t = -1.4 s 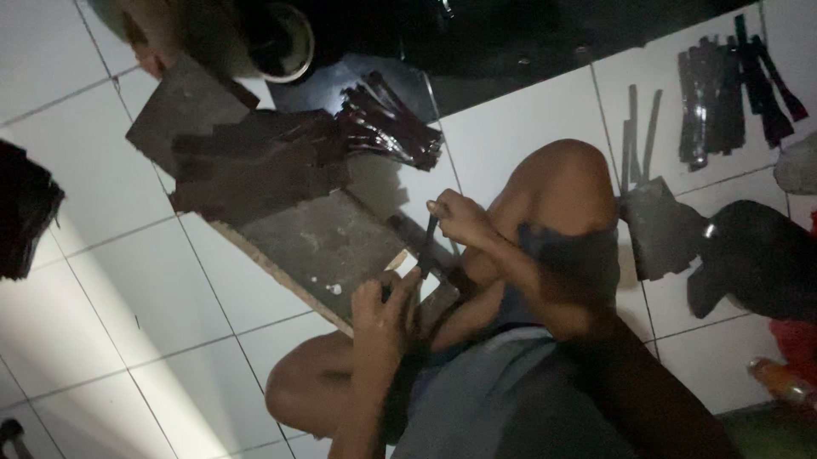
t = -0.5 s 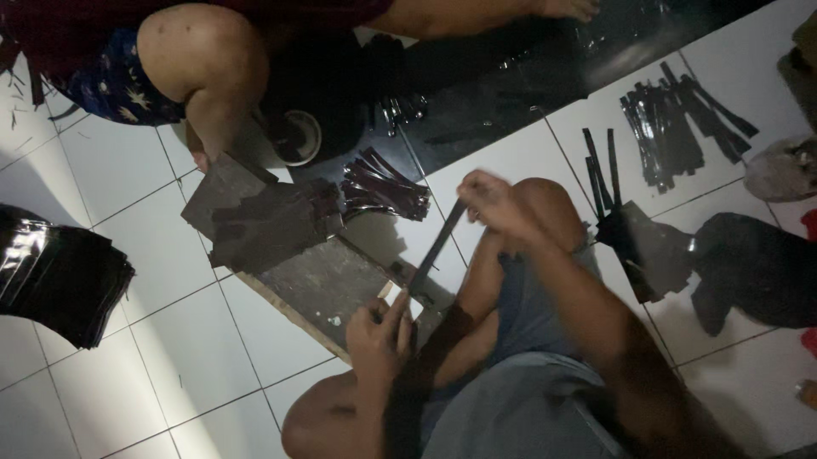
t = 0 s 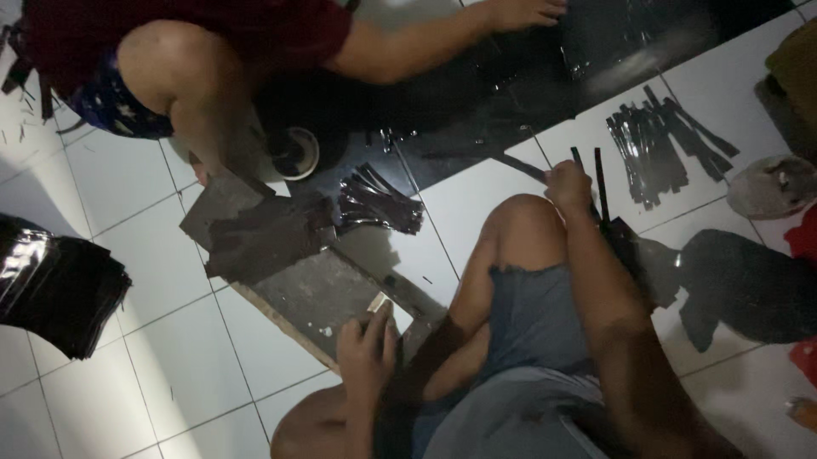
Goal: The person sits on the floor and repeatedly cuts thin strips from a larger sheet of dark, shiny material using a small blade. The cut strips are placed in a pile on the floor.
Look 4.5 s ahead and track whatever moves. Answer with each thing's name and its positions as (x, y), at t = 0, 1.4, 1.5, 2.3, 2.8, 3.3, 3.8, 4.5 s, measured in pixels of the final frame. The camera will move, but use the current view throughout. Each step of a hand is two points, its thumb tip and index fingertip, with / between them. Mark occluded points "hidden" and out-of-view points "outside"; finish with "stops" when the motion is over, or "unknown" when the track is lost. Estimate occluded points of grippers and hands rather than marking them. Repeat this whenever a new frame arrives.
thin dark glossy strip: (526, 168) (547, 170) (507, 201) (338, 325) (344, 327) (343, 329) (349, 324) (383, 285)
left hand: (389, 323)/(386, 301) (396, 318)/(392, 300) (395, 318)/(389, 296) (355, 314)/(347, 293) (372, 310)/(361, 295) (369, 316)/(366, 298) (371, 313)/(367, 298) (376, 306)/(374, 292)
right hand: (550, 167)/(554, 166) (556, 173)/(549, 173) (521, 218)/(520, 203) (381, 286)/(366, 272) (382, 291)/(367, 284) (388, 292)/(367, 290) (391, 279)/(374, 274) (392, 254)/(401, 259)

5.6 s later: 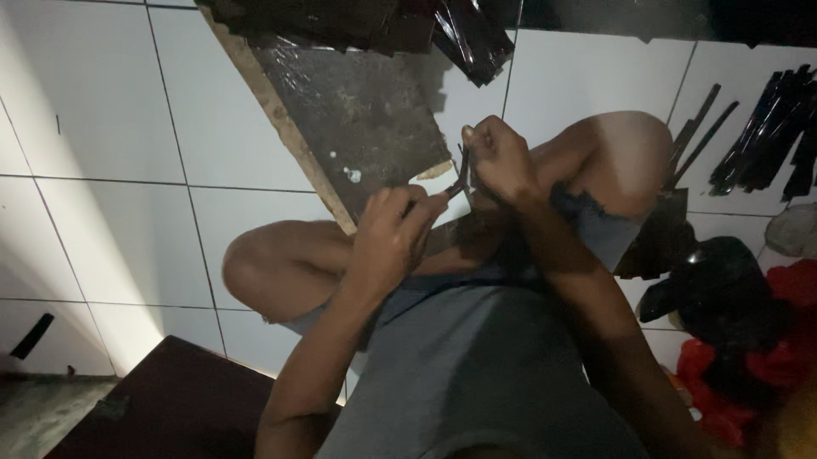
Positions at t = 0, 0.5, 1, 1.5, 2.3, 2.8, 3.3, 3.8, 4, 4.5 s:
thin dark glossy strip: (461, 179) (461, 174) (460, 169) (508, 131) (476, 61) (540, 52) (608, 42) (605, 41) (611, 42) (604, 41)
left hand: (437, 211)/(443, 194) (445, 212)/(448, 195) (446, 217)/(456, 201) (444, 228)/(461, 202) (448, 241)/(460, 219) (446, 236)/(460, 216) (443, 237)/(459, 216) (429, 236)/(441, 215) stops
right hand: (467, 129)/(475, 141) (463, 115)/(472, 126) (462, 114)/(471, 125) (559, 66)/(558, 79) (485, 90)/(492, 76) (524, 86)/(527, 88) (621, 77)/(634, 34) (625, 66)/(624, 35) (646, 64)/(660, 29) (706, 72)/(713, 50)

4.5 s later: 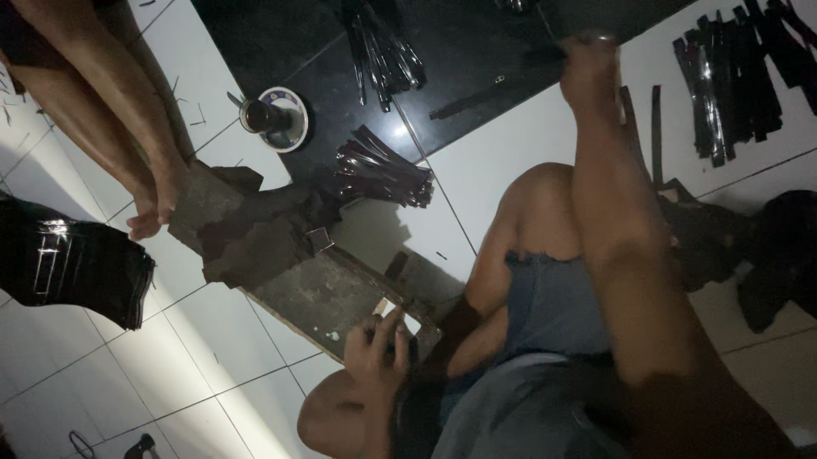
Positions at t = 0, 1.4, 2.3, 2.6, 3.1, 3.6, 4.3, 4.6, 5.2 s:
thin dark glossy strip: hidden (233, 272) (278, 312) (371, 320) (346, 337) (335, 349) (360, 328) (370, 306) (384, 293)
left hand: (397, 326)/(395, 309) (249, 290)/(243, 262) (286, 319)/(290, 300) (357, 347)/(356, 323) (359, 333)/(347, 319) (352, 338)/(347, 328) (362, 328)/(354, 310) (356, 336)/(353, 315) (366, 331)/(358, 312)
right hand: (575, 52)/(563, 38) (471, 260)/(459, 248) (475, 260)/(467, 249) (401, 313)/(386, 297) (374, 319)/(364, 300) (374, 306)/(360, 307) (374, 282)/(383, 277) (376, 276)/(387, 274) (390, 255)/(402, 258)

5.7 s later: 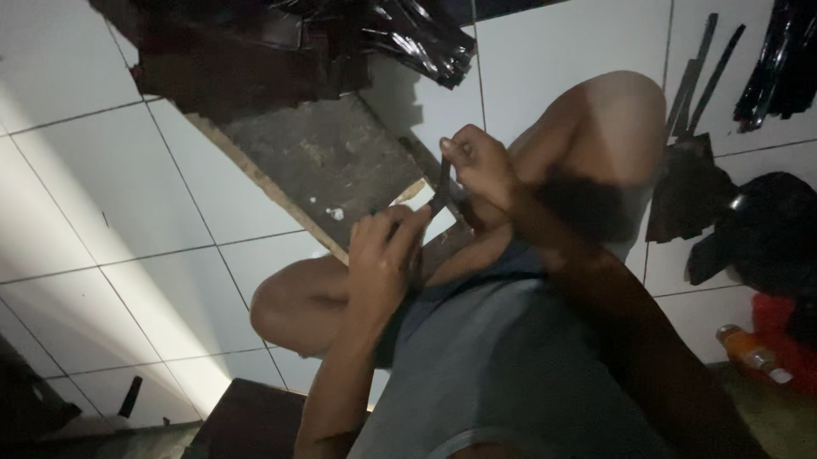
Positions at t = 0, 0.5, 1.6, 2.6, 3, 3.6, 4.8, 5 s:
thin dark glossy strip: (440, 191) (435, 198) (422, 225) (356, 245) (351, 249) (407, 215) (414, 209) (420, 201)
left hand: (415, 233)/(424, 208) (415, 238)/(428, 210) (394, 236)/(423, 215) (395, 238)/(387, 222) (394, 240)/(390, 226) (405, 236)/(401, 219) (399, 241)/(398, 226) (402, 241)/(400, 228)
right hand: (443, 144)/(451, 153) (437, 146)/(449, 156) (438, 311)/(436, 291) (417, 222)/(403, 208) (416, 223)/(404, 215) (420, 200)/(418, 193) (425, 168)/(433, 178) (426, 159)/(436, 170)

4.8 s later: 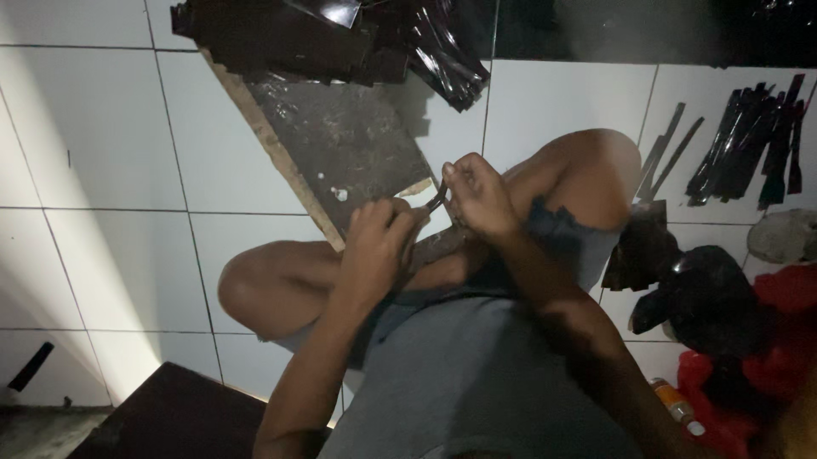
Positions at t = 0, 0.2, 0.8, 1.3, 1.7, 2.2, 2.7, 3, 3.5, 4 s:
thin dark glossy strip: (434, 201) (439, 196) (441, 193) (432, 194) (430, 184) (428, 179) (432, 173) (432, 177) (430, 182) (427, 188)
left hand: (420, 226)/(422, 211) (421, 227)/(422, 215) (422, 231)/(431, 216) (420, 236)/(428, 218) (414, 234)/(430, 210) (414, 234)/(429, 213) (423, 235)/(438, 210) (423, 234)/(441, 211) (426, 235)/(438, 213) (424, 238)/(435, 216)
right hand: (448, 168)/(451, 180) (449, 160)/(455, 173) (449, 147)/(453, 158) (437, 156)/(443, 165) (447, 144)/(452, 155) (432, 142)/(436, 149) (435, 135)/(433, 148) (436, 140)/(431, 151) (431, 146)/(427, 157) (431, 152)/(428, 164)

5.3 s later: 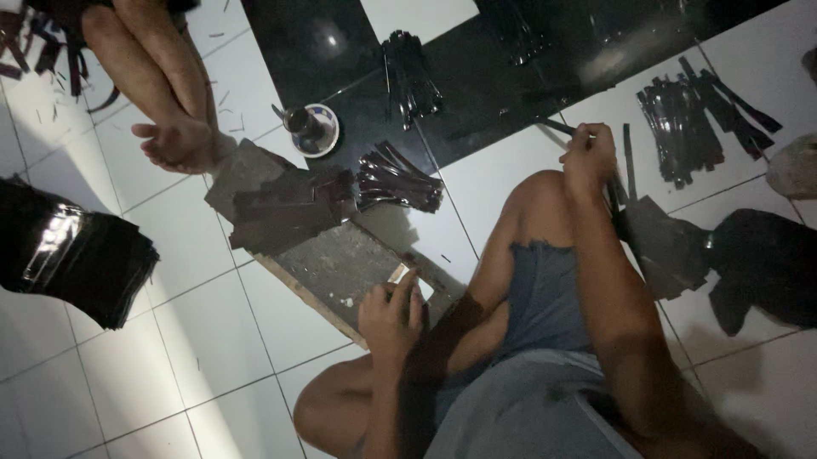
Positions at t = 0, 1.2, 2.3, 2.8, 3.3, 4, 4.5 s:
thin dark glossy strip: hidden hidden hidden (308, 182) (312, 213) (426, 276) (420, 276)
left hand: (416, 290)/(412, 269) (414, 288)/(410, 270) (411, 283)/(407, 266) (414, 282)/(408, 269) (398, 279)/(393, 265) (420, 295)/(420, 276) (428, 286)/(418, 271)
right hand: (582, 127)/(579, 132) (566, 133)/(566, 133) (379, 191)/(375, 179) (333, 193)/(320, 179) (331, 239)/(313, 230) (449, 268)/(426, 251) (443, 268)/(431, 263)

